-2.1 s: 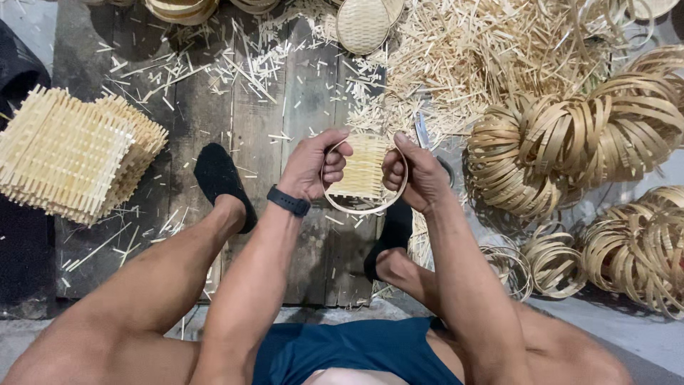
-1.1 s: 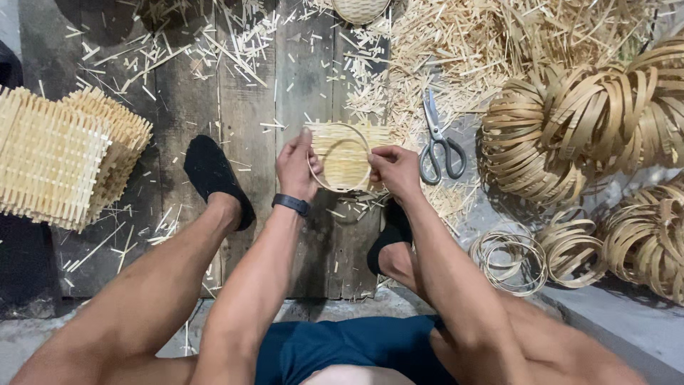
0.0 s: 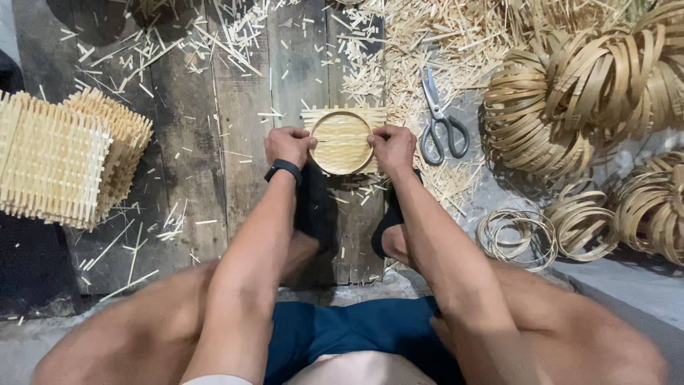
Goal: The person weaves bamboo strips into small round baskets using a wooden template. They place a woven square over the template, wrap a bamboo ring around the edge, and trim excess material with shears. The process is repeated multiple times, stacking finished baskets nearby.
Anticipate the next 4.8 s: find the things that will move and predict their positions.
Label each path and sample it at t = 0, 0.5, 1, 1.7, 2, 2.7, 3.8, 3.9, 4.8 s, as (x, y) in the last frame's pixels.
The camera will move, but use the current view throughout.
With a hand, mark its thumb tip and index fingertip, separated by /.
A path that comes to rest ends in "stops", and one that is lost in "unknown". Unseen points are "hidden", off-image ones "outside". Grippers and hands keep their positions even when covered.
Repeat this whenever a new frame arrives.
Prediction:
thin bamboo ring: (342, 141) (341, 143) (341, 141) (341, 138) (338, 142) (331, 139) (335, 119) (333, 120) (346, 126)
woven bamboo mat: (343, 140) (343, 140) (341, 127) (338, 118) (336, 121) (333, 126) hidden hidden hidden
metal shears with dark handles: (438, 118) (438, 118) (438, 118) (438, 118) (438, 118) (438, 118) (426, 123) (429, 129) (394, 131)
left hand: (313, 142)/(305, 135) (311, 144)/(304, 139) (336, 107)/(335, 101) (334, 106)/(330, 107) (327, 109)/(325, 112) (305, 124)/(303, 128) (357, 140)/(323, 112) (355, 130)/(330, 100) (357, 145)/(339, 110)
right hand: (372, 137)/(376, 131) (370, 139)/(376, 133) (334, 166)/(333, 180) (359, 114)/(367, 117) (351, 117)/(356, 124) (313, 106)/(324, 105) (429, 156)/(443, 139) (429, 156)/(432, 147) (414, 141)/(417, 129)

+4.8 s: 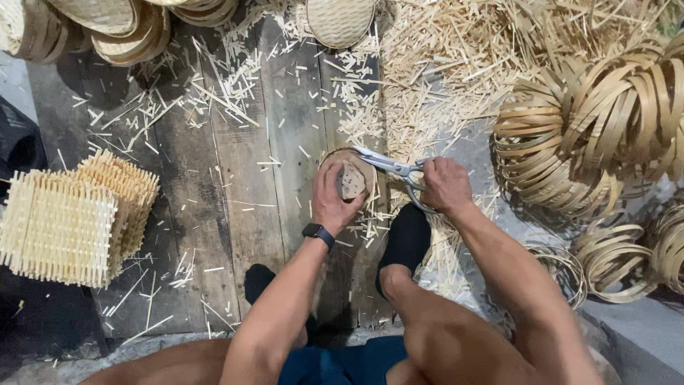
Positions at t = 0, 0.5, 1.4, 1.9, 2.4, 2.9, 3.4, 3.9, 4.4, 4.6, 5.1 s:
thin bamboo ring: (347, 178) (348, 180) (350, 183) (345, 186) (343, 181) (338, 180) (340, 180) (349, 186) (344, 185) (347, 188) (355, 193)
round wooden template with handle block: (348, 179) (349, 181) (352, 183) (346, 186) (345, 184) (340, 182) (342, 182) (350, 190) (344, 188) (347, 191) (355, 195)
metal shears with dark handles: (403, 172) (399, 172) (395, 174) (394, 175) (398, 176) (400, 173) (405, 167) (395, 175) (430, 162) (446, 154) (451, 157)
left hand: (361, 194)/(339, 163) (354, 201)/(346, 163) (350, 197)/(350, 161) (353, 200)/(356, 167) (352, 202)/(339, 168) (351, 201)/(337, 164) (344, 202)/(345, 168) (346, 208)/(364, 180) (333, 171)/(315, 157) (337, 165)/(333, 165) (352, 168)/(348, 164)
right hand: (424, 182)/(427, 170) (408, 188)/(425, 170) (407, 187)/(421, 173) (412, 182)/(420, 172) (409, 185)/(424, 178) (416, 176)/(422, 167) (417, 179)/(429, 168) (413, 181)/(422, 171) (432, 183)/(444, 175) (442, 182)/(469, 153) (379, 180)/(381, 180)

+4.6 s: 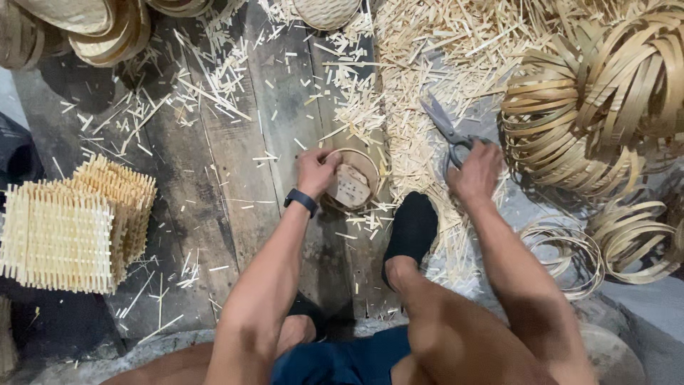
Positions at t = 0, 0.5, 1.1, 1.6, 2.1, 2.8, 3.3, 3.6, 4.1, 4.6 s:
thin bamboo ring: (349, 179) (358, 184) (352, 176) (351, 176) (354, 179) (302, 168) hidden hidden hidden hidden
round wooden template with handle block: (349, 182) (358, 186) (351, 176) (351, 176) (364, 180) (386, 181) (372, 194) (354, 186) (342, 177) (346, 174)
woven bamboo mat: (57, 236) (57, 236) (57, 236) (57, 236) (57, 236) (57, 236) (57, 236) (57, 236) (55, 235) (22, 213)
left hand: (338, 155)/(334, 155) (354, 157)/(349, 153) (330, 196)/(337, 193) (334, 194)/(335, 187) (344, 168)/(343, 165) (277, 140)/(282, 137) (306, 149)/(286, 118) (330, 176)/(334, 177) (120, 226)/(34, 235) (39, 208)/(32, 198)
right hand: (450, 169)/(478, 137) (382, 169)/(385, 169) (376, 181)/(378, 190) (380, 185)/(380, 190) (356, 198)/(375, 183) (401, 183)/(400, 177) (388, 200)/(384, 188) (378, 179)/(363, 176) (382, 189)/(373, 193) (377, 194)/(374, 201)

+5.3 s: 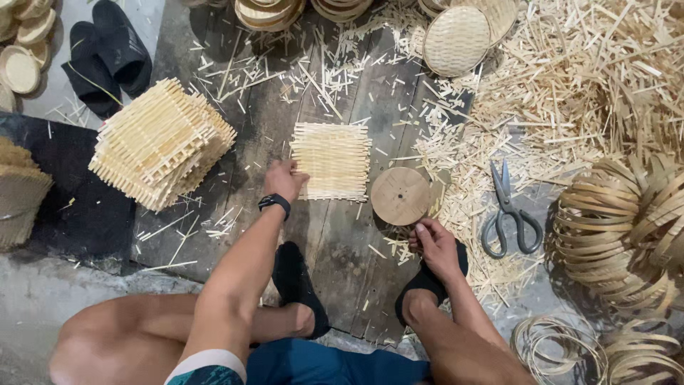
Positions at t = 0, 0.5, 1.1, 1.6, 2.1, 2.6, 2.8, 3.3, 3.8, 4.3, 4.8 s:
woven bamboo mat: (331, 160) (293, 139) (401, 191) (404, 189) (409, 190) (409, 189) (410, 188) (412, 188) (422, 202) stops
left hand: (305, 177)/(294, 165) (263, 144)/(252, 140) (370, 183)/(362, 180) (375, 185)/(366, 176) (377, 184)/(371, 179) (373, 183)/(366, 178) (373, 183)/(366, 177) (371, 181)/(364, 175) (344, 180)/(339, 173) (370, 184)/(362, 171) (536, 291)/(556, 287)
right hand: (420, 227)/(415, 224) (427, 223)/(422, 221) (429, 201)/(435, 199) (430, 202)/(439, 201) (430, 202)/(441, 195) (431, 202)/(442, 198) (431, 201)/(442, 198) (431, 199)/(443, 199) (526, 277)/(541, 280) (631, 366)/(638, 371) (555, 329)/(574, 314)

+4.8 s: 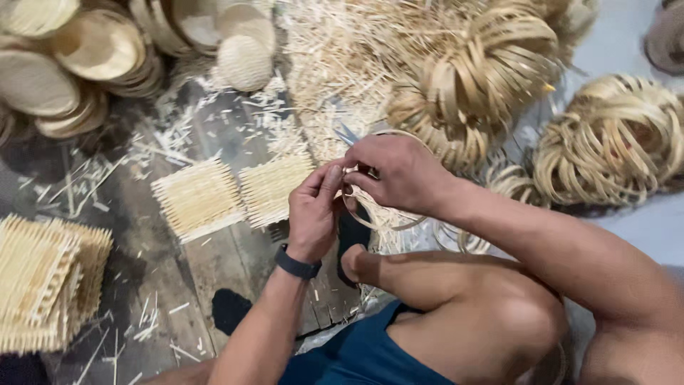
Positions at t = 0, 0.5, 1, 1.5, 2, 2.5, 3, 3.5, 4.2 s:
thin bamboo ring: (387, 180) (313, 260) (304, 258) (263, 207) (280, 212) (260, 195) (268, 194) (270, 189) (276, 183)
left hand: (335, 172)/(348, 164) (267, 202)/(287, 209) (233, 187)/(268, 226) (206, 189)/(226, 195) (240, 178)/(232, 193) (209, 173)/(214, 193) (225, 176)/(229, 192) (228, 167)/(236, 180) (248, 190)/(243, 188)
right hand: (347, 182)/(346, 164) (281, 235)/(280, 222) (259, 231)/(255, 226) (290, 163)/(286, 176) (283, 173)/(307, 196) (303, 164)/(300, 193) (306, 158)/(298, 178) (301, 162)/(296, 177) (300, 173)/(303, 167)

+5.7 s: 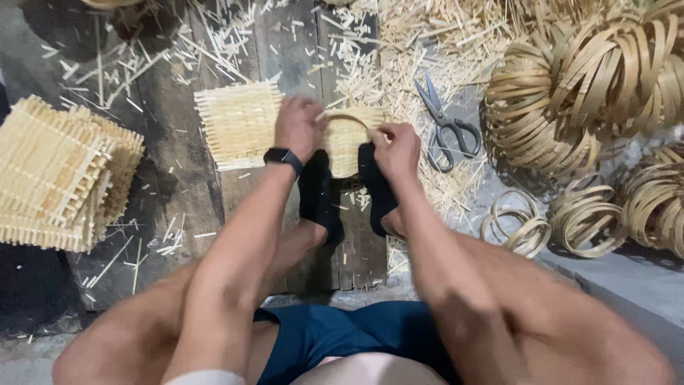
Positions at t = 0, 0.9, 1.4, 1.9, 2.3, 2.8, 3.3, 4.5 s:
round wooden template with handle block: hidden hidden hidden hidden (345, 155) (335, 143) (339, 134) (343, 136)
metal shears with dark handles: (441, 123) (441, 123) (441, 123) (441, 123) (441, 123) (436, 131) (404, 139) (394, 135)
woven bamboo mat: (346, 141) (346, 133) (345, 137) (340, 144) (372, 163) hidden hidden hidden
thin bamboo ring: (344, 145) (343, 140) (343, 143) (338, 145) (350, 159) (335, 144) (339, 134) (343, 135)
left hand: (325, 122)/(323, 115) (339, 104)/(335, 105) (339, 105)/(333, 113) (340, 120)/(335, 115) (336, 187)/(344, 180) (345, 159)/(336, 120) (363, 155)/(342, 118) (349, 157)/(342, 121)
right hand: (376, 134)/(379, 139) (338, 169)/(336, 175) (362, 117)/(367, 124) (409, 85)/(408, 106) (476, 141)/(481, 138) (443, 158)/(452, 144) (406, 155)/(424, 136) (412, 141)/(420, 132)

